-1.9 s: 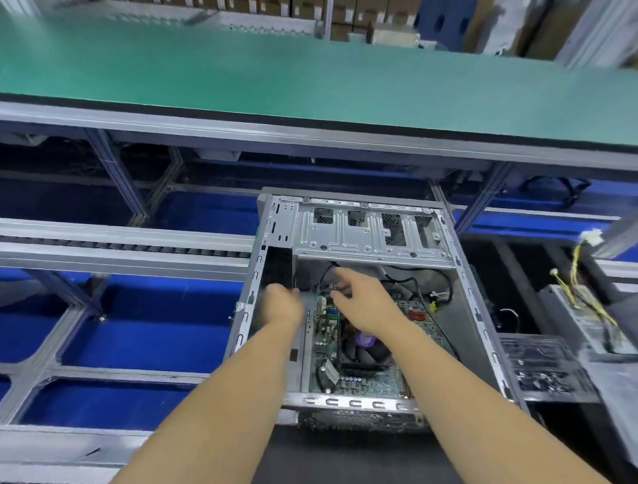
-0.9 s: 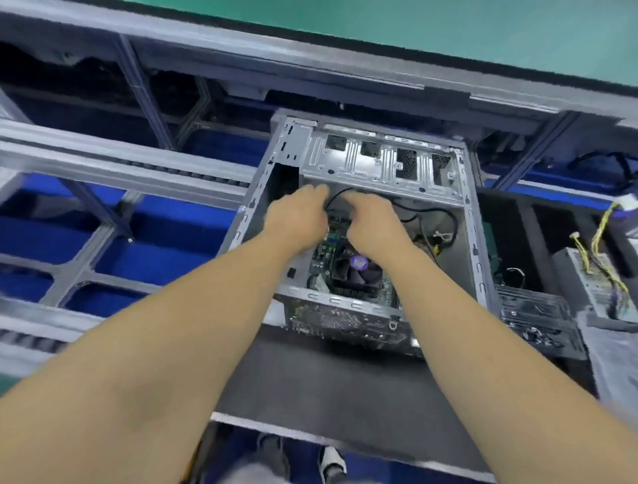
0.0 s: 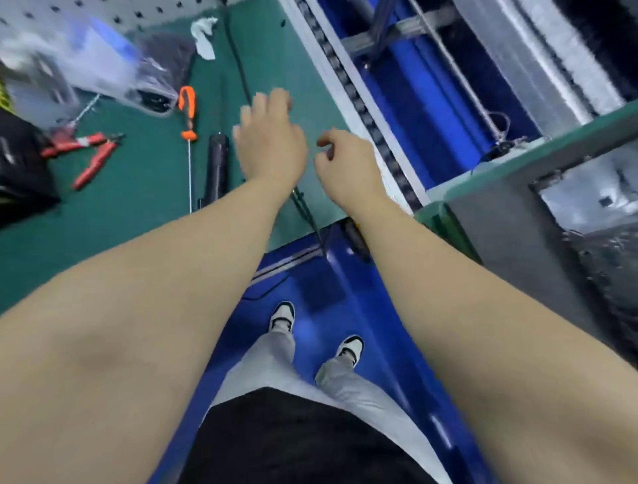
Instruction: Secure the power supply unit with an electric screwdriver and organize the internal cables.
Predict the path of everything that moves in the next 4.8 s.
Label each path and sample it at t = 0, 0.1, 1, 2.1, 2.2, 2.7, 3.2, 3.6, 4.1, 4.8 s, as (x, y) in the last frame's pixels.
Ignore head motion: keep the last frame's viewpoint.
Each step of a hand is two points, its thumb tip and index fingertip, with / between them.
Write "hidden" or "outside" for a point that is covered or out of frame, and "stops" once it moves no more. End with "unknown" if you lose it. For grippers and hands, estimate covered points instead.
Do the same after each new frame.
black electric screwdriver: (216, 172) (216, 172) (156, 127) outside outside outside outside outside outside outside
small black plastic clip: hidden (275, 198) (285, 175) outside outside outside outside stops
left hand: (281, 130)/(284, 112) (240, 151)/(232, 130) (248, 159)/(235, 150) outside outside outside outside outside outside outside
right hand: (326, 155)/(319, 144) (288, 167)/(283, 164) (279, 184)/(282, 173) outside outside outside outside outside outside outside

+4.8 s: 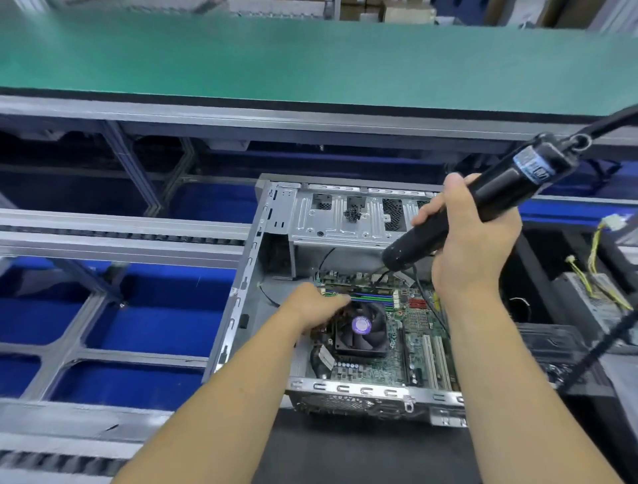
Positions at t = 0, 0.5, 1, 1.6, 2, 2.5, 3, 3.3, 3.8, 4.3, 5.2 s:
black electric screwdriver: (477, 202) (493, 202) (480, 205) (452, 207) (449, 200) (413, 195) (329, 192) (333, 194) (325, 193) (434, 193) (527, 228)
left hand: (349, 296)/(321, 308) (330, 284)/(318, 293) (346, 304)/(329, 312) (367, 320)/(334, 327) (370, 315)/(329, 339) (373, 314)/(330, 335) (373, 315)/(328, 336) (372, 317)/(327, 338) (373, 318)/(325, 338) (372, 321)/(327, 335) (390, 308)/(377, 302)
right hand: (448, 175)/(458, 189) (473, 172)/(474, 187) (456, 176)/(460, 190) (423, 184)/(430, 195) (419, 181)/(424, 192) (367, 193)/(376, 203) (289, 209)/(312, 222) (294, 210)/(316, 228) (289, 210)/(311, 227) (385, 195)/(392, 212) (479, 216)/(490, 233)

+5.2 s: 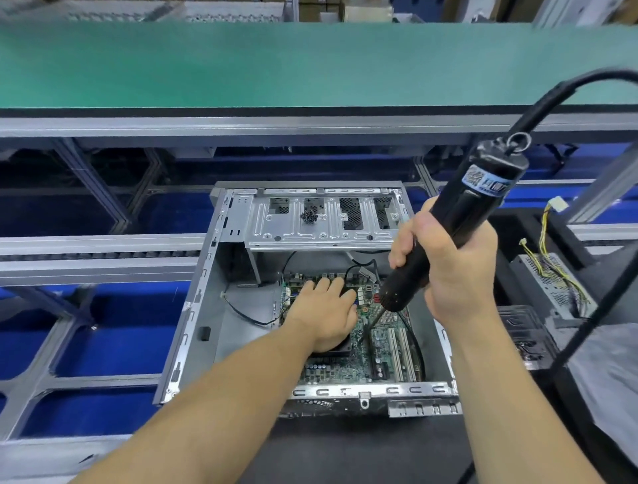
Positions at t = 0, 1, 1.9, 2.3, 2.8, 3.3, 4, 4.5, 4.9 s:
black electric screwdriver: (451, 222) (403, 228) (464, 191) (378, 192) (349, 187) (332, 190) (284, 200) (465, 166) (458, 195)
left hand: (353, 306)/(341, 302) (353, 312)/(344, 315) (350, 301)/(344, 307) (272, 288)/(262, 297) (314, 338)/(298, 344) (327, 313)/(296, 338) (329, 313)/(298, 328) (343, 316)/(301, 306) (354, 361)/(344, 302)
right hand: (407, 214)/(419, 229) (353, 253)/(362, 265) (407, 185)/(413, 207) (338, 177)/(339, 196) (312, 174)/(320, 196) (293, 189)/(300, 212) (242, 217)/(267, 231) (425, 135)/(427, 172) (423, 173)/(423, 198)

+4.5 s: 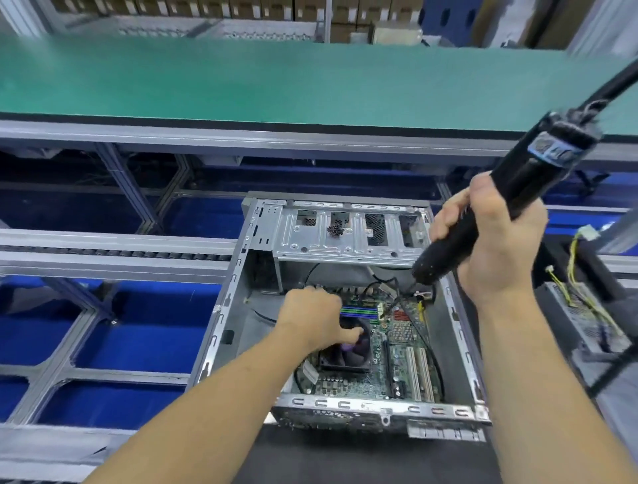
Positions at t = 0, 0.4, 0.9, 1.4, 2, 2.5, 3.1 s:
black electric screwdriver: (503, 195) (494, 221) (442, 229) (405, 225) (437, 218) (506, 181) (384, 239)
left hand: (364, 331)/(323, 318) (373, 377)/(364, 317) (373, 376)/(362, 322) (376, 374)/(363, 321) (378, 374)/(361, 321) (379, 359)/(363, 324) (313, 357)/(297, 356)
right hand: (465, 164)/(465, 197) (459, 198)/(458, 222) (395, 235)/(400, 250) (369, 228)/(379, 250) (400, 220)/(403, 239) (483, 149)/(471, 184) (349, 221)/(350, 245)

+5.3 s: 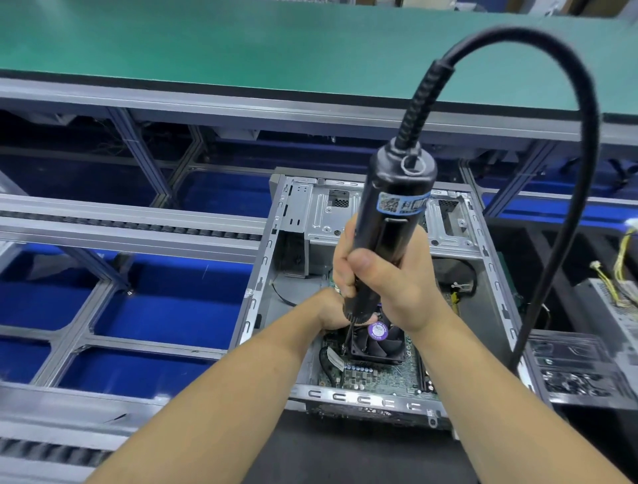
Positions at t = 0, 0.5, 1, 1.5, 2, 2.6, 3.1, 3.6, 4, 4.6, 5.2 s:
black electric screwdriver: hidden hidden (452, 217) (468, 189) (454, 193) (439, 199) (384, 200) (379, 202) (380, 206) (397, 203) (358, 199)

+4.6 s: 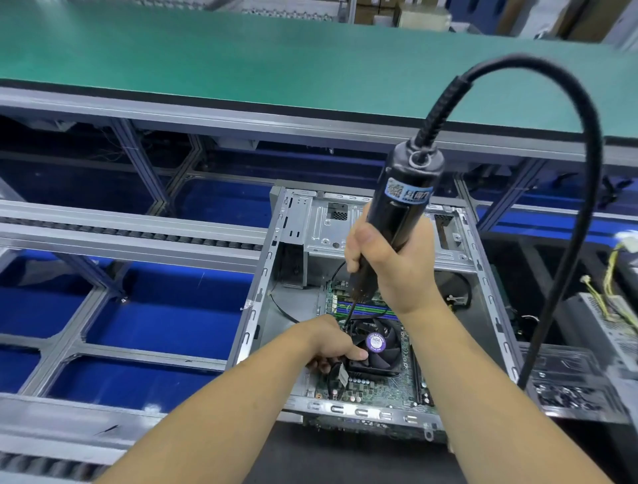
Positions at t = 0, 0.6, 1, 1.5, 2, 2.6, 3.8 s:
black electric screwdriver: (395, 220) (358, 215) (384, 214) (389, 213) (510, 210) (477, 242) (452, 244)
left hand: (363, 357)/(337, 350) (362, 358)/(339, 353) (360, 359)/(339, 356) (362, 357)/(341, 352) (369, 346)/(339, 346) (360, 334)/(335, 337) (304, 361)/(307, 355)
right hand: (350, 223)/(358, 247) (316, 221)/(331, 248) (345, 212)/(347, 247) (349, 210)/(354, 230) (481, 178)/(468, 206) (443, 219)/(436, 243) (418, 223)/(411, 247)

